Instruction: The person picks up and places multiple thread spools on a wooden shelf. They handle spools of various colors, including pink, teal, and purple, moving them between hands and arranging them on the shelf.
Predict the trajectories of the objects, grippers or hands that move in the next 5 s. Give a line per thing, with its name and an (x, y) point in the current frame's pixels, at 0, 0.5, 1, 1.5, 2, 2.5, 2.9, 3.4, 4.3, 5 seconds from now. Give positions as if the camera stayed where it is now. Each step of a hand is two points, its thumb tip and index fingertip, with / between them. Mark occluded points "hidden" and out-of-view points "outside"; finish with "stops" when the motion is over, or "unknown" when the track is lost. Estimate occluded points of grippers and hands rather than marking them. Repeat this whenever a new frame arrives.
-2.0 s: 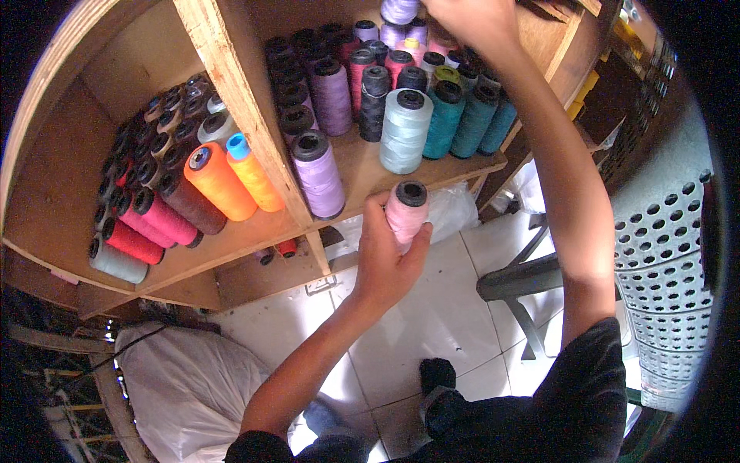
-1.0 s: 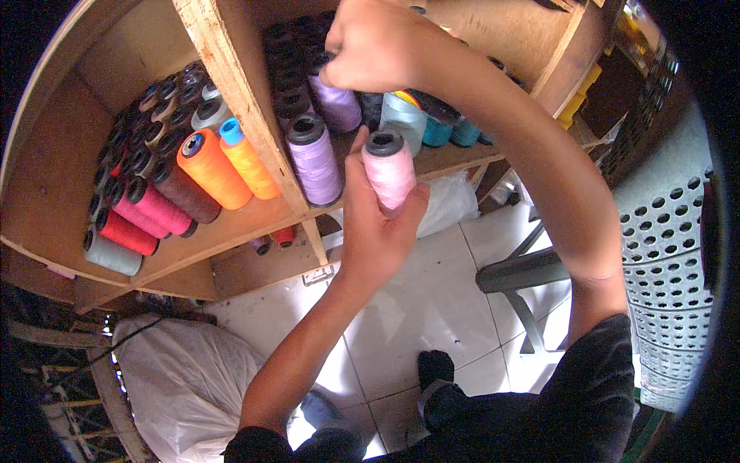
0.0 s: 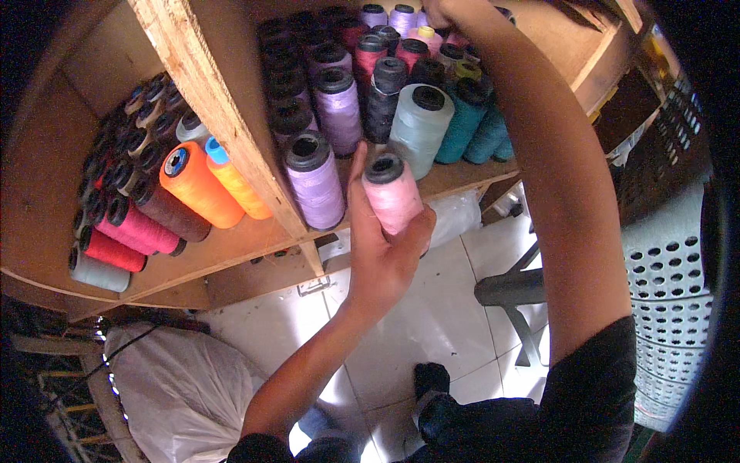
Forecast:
light pink thread spool: (394, 197) (397, 199) (411, 199) (415, 234) (393, 212) (405, 212) (403, 219) (404, 238) (406, 266) (403, 273)
lavender thread spool: (424, 19) (421, 30) (415, 52) (397, 113) (354, 140) stops
lavender thread spool: (401, 19) (401, 19) (401, 19) hidden hidden hidden (394, 5) (505, 130) (431, 183) (373, 186)
plastic-wrapped black thread spool: hidden hidden hidden (476, 72) hidden hidden hidden (603, 174) (493, 190) (413, 197)
left hand: (422, 211)/(373, 154) (427, 215)/(371, 150) (432, 219)/(388, 156) (432, 247)/(399, 187) (418, 230)/(379, 177) (429, 229)/(392, 181) (422, 233)/(385, 184) (425, 249)/(380, 198) (429, 271)/(391, 229) (424, 274)/(393, 242)
right hand: (418, 15)/(422, 9) (419, 15)/(424, 6) outside (432, 109)/(430, 55) (383, 34)/(391, 17) (390, 11)/(399, 5) outside (530, 137)/(552, 61) (450, 188)/(455, 127) (366, 198)/(391, 135)

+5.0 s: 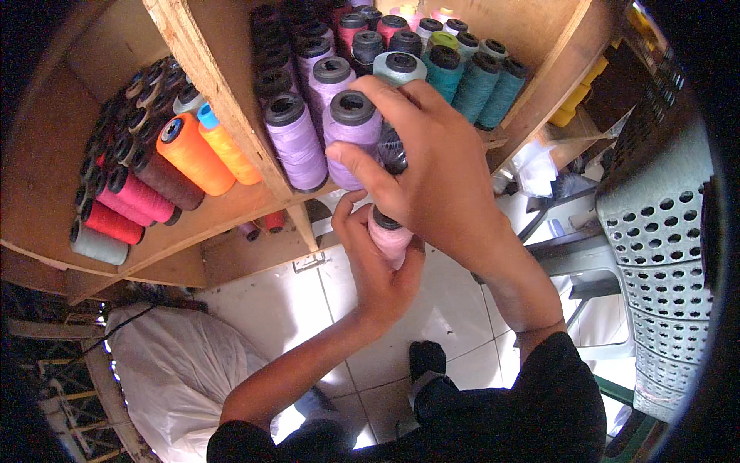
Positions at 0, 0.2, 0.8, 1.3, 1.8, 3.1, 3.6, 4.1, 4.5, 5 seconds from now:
light pink thread spool: (390, 235) (389, 230) (378, 186) (389, 193) (391, 198) (386, 195) (389, 194) (389, 195) (397, 194) (396, 195)
lavender thread spool: (351, 139) (366, 132) outside hidden hidden hidden hidden hidden hidden hidden
lavender thread spool: outside outside outside outside outside outside outside outside outside (340, 5)
plastic-wrapped black thread spool: (391, 150) (415, 145) hidden hidden hidden (387, 5) hidden hidden hidden outside
left hand: (412, 237)/(379, 203) (412, 234)/(382, 203) (399, 197)/(369, 160) (399, 201)/(377, 169) (399, 205)/(377, 171) (395, 204)/(374, 168) (396, 204)/(375, 167) stops
right hand: (346, 152)/(369, 94) (368, 139)/(389, 78) outside (377, 8)/outside (387, 9)/outside (351, 3)/outside (396, 7)/(399, 2) (373, 14)/(377, 7) (359, 4)/(360, 3) outside

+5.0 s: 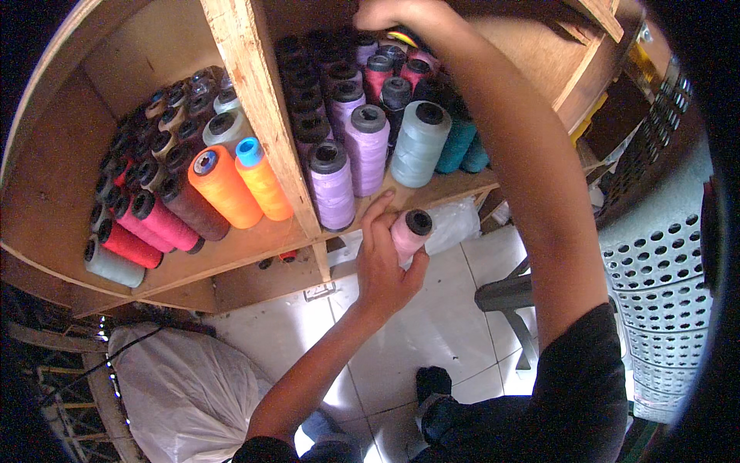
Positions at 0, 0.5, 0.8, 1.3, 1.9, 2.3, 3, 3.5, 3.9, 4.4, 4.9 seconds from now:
light pink thread spool: (409, 236) (404, 235) (408, 235) (411, 237) (408, 237) (410, 236) (405, 243) (403, 256) (352, 139) (341, 47) (350, 39)
plastic-wrapped black thread spool: (404, 39) (419, 50) (421, 53) (425, 59) (430, 69) (448, 59) hidden hidden hidden hidden (404, 60)
pinkish-red thread spool: (378, 75) (378, 75) (378, 75) (378, 75) (374, 85) (400, 63) (387, 57) (387, 57) hidden hidden hidden
left hand: (414, 246)/(394, 211) (410, 244)/(394, 211) (410, 245)/(395, 212) (414, 248)/(397, 216) (412, 247)/(394, 217) (408, 247)/(391, 215) (408, 254)/(392, 219) (413, 259)/(397, 226) (371, 127)/(319, 78) outside/(378, 0) outside
right hand: (357, 37)/(363, 33) (379, 55)/(388, 53) (382, 40)/(387, 27) (404, 43)/(409, 31) (376, 80)/(386, 72) (389, 54)/(385, 43) (398, 40)/(398, 27) (400, 12)/outside outside (395, 5)/outside (369, 39)/(368, 29)

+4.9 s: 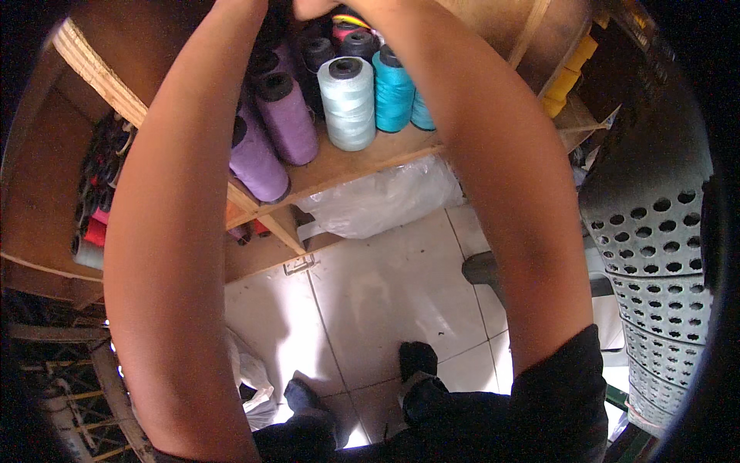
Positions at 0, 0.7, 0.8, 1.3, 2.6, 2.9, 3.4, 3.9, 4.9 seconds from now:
light pink thread spool: (274, 10) (302, 3) (302, 3) (298, 8) hidden (253, 33) hidden hidden (273, 28)
plastic-wrapped black thread spool: (350, 21) (396, 13) (404, 10) (493, 64) (479, 114) (481, 117) (495, 120) (482, 125) (501, 135)
left hand: outside outside outside outside (303, 11)/(297, 11) outside outside/(281, 2) (283, 6)/(285, 9) outside
right hand: (305, 6)/outside outside outside outside (438, 54)/(443, 47) (440, 59)/(446, 53) (455, 63)/(463, 56) (441, 70)/(448, 66) (471, 72)/(481, 70)

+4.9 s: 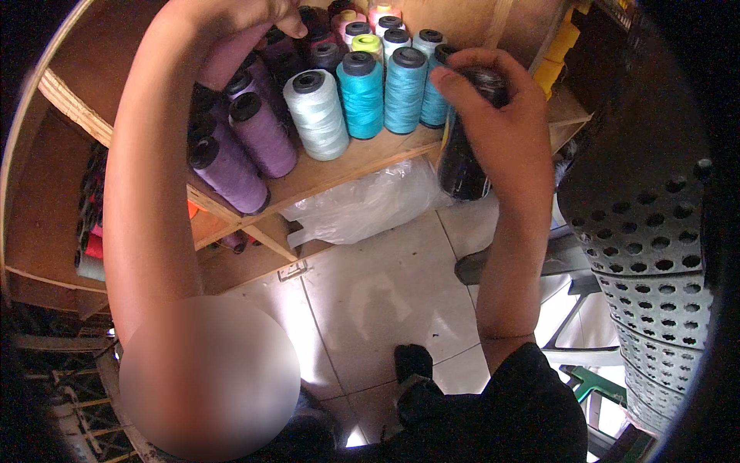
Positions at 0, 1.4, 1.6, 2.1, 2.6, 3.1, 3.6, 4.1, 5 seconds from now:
light pink thread spool: (231, 56) (161, 107) (155, 105) (171, 100) (184, 89) (183, 95) (182, 94) (183, 125) (225, 75)
plastic-wrapped black thread spool: (469, 134) (223, 42) (223, 40) (229, 39) (242, 41) (242, 47) (247, 40) (242, 62) (266, 35)
teal thread spool: (361, 96) (361, 96) (368, 155) (343, 421) (343, 421) (343, 421) (343, 421) (356, 433) (398, 117)
left hand: (350, 0)/outside outside outside outside outside/(195, 3) (253, 1)/(205, 1) outside outside/(201, 6) outside
right hand: (433, 73)/(446, 70) (293, 66)/(312, 57) (295, 63)/(313, 55) outside outside outside (360, 395)/(356, 383) (356, 391)/(349, 381) (372, 155)/(418, 123)

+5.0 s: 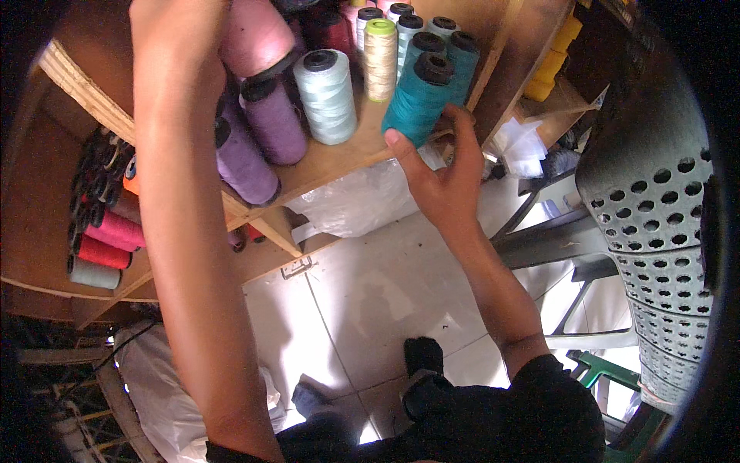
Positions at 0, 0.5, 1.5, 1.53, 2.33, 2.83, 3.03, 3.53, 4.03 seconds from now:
light pink thread spool: (254, 32) (254, 22) outside outside (289, 43) (295, 48) stops
plastic-wrapped black thread spool: (289, 5) outside (506, 41) (512, 46) (483, 73) (484, 83) (473, 82) (399, 6) (226, 7)
teal thread spool: (417, 100) (394, 94) stops
left hand: outside outside outside outside (274, 32)/(282, 14) (278, 21)/(282, 4) (241, 15)/(247, 3) outside outside
right hand: (386, 140)/(430, 108) (377, 128)/(424, 101) (489, 40)/(505, 29) (494, 45)/(511, 36) (469, 82)/(495, 64) (462, 93)/(487, 74) (453, 92)/(480, 72) outside (310, 91)/(317, 49)

